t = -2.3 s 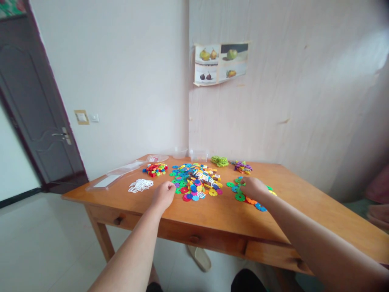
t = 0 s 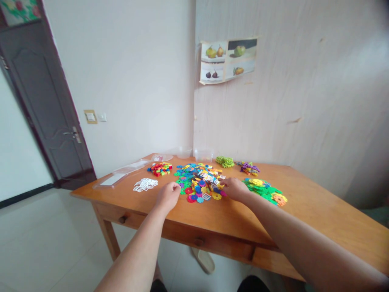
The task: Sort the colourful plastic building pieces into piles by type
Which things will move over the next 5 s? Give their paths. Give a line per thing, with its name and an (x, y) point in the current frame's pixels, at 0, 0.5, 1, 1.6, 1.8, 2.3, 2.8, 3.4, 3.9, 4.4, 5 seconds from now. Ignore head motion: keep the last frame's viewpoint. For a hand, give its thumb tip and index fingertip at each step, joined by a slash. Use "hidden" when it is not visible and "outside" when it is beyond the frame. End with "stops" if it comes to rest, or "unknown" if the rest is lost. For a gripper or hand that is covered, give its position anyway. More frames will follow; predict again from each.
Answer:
white window-frame piece: hidden hidden (215, 181) (213, 185) (206, 184) (187, 190) hidden hidden hidden hidden hidden
left hand: (179, 187)/(180, 190) (179, 187)/(180, 190) (179, 187)/(180, 190) (180, 188)/(181, 190) (183, 187)/(184, 188) (183, 188)/(183, 189) (148, 184)/(150, 186) (150, 187)/(154, 184) (152, 189)/(155, 186) (158, 187)/(159, 184) (162, 188)/(162, 186)
right hand: (224, 189)/(220, 186) (225, 188)/(224, 186) (218, 186)/(219, 187) (213, 184)/(216, 185) (210, 184)/(211, 187) (194, 189)/(194, 191) (210, 179)/(210, 183) (216, 177)/(214, 180) (223, 173)/(222, 175) (216, 183)/(214, 180) (211, 183)/(209, 182)

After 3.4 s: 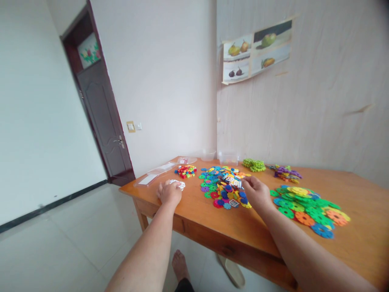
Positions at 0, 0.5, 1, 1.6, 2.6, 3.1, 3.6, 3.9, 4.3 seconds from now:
left hand: (178, 188)/(181, 185) (179, 189)/(182, 187) (185, 188)/(185, 185) (189, 189)/(189, 187) (190, 190)/(189, 192) (209, 194)/(213, 185) (219, 192)/(222, 193) (190, 171)/(192, 172) (183, 165)/(183, 169)
right hand: (244, 182)/(241, 184) (253, 178)/(251, 179) (244, 188)/(241, 184) (239, 187)/(236, 186) (239, 196)/(241, 198) (233, 193)/(235, 199) (232, 197)/(233, 203) (230, 203)/(231, 209) (230, 202)/(231, 207)

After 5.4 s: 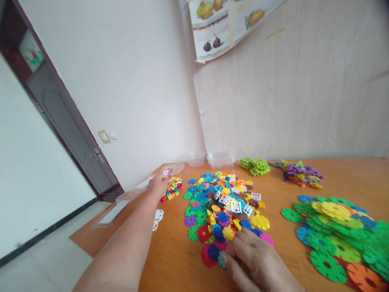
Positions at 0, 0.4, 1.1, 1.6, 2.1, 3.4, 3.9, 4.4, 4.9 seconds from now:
small yellow building block: hidden hidden (216, 209) (209, 207) hidden hidden hidden hidden hidden
small red building block: hidden hidden hidden hidden hidden hidden hidden (205, 221) (202, 210)

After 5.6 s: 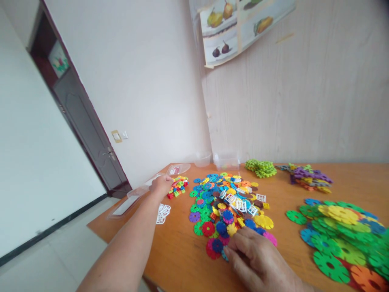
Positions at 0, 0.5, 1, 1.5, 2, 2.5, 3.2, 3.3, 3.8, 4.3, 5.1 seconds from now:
small yellow snowflake disc: hidden hidden hidden hidden (215, 211) (220, 202) (216, 206) (216, 206) (214, 209) stops

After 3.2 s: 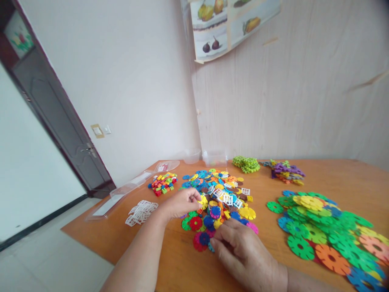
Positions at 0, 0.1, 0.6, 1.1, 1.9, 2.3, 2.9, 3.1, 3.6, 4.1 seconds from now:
left hand: (201, 205)/(200, 201) (201, 214)/(201, 208) (201, 208)/(200, 205) (184, 182)/(187, 181) (161, 182)/(159, 180) (160, 184)/(159, 181) (168, 170)/(166, 169) (178, 166)/(176, 165) (203, 185)/(203, 183) (204, 194)/(206, 192)
right hand: (217, 242)/(219, 253) (217, 242)/(219, 253) (215, 244)/(218, 256) (215, 243)/(218, 255) (214, 244)/(218, 255) (214, 243)/(217, 254) (215, 243)/(218, 255) (216, 242)/(220, 254) (216, 243)/(218, 251) (234, 218)/(234, 222)

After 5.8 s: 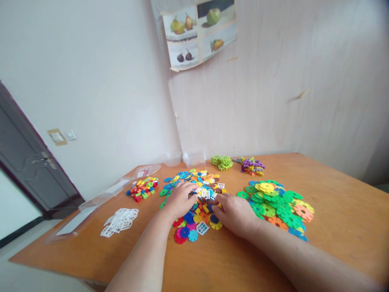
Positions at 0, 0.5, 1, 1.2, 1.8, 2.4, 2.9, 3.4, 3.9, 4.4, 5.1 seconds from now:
white window-frame piece: (202, 192) (199, 193) (198, 188) (204, 191) (200, 191) (172, 183) (131, 202) (126, 216) hidden hidden hidden
left hand: (196, 195)/(201, 188) (196, 194)/(198, 194) (196, 188)/(197, 187) (202, 191)/(201, 187) (199, 192)/(201, 188) (169, 184)/(170, 182) (130, 201)/(130, 200) (126, 210)/(125, 212) (141, 197)/(141, 197) (185, 193)/(188, 186) (184, 191)/(187, 192)
right hand: (217, 205)/(218, 208) (216, 206)/(217, 209) (216, 204)/(215, 203) (214, 202)/(210, 192) (214, 203)/(209, 195) (219, 195)/(216, 193) (218, 195)/(216, 196) stops

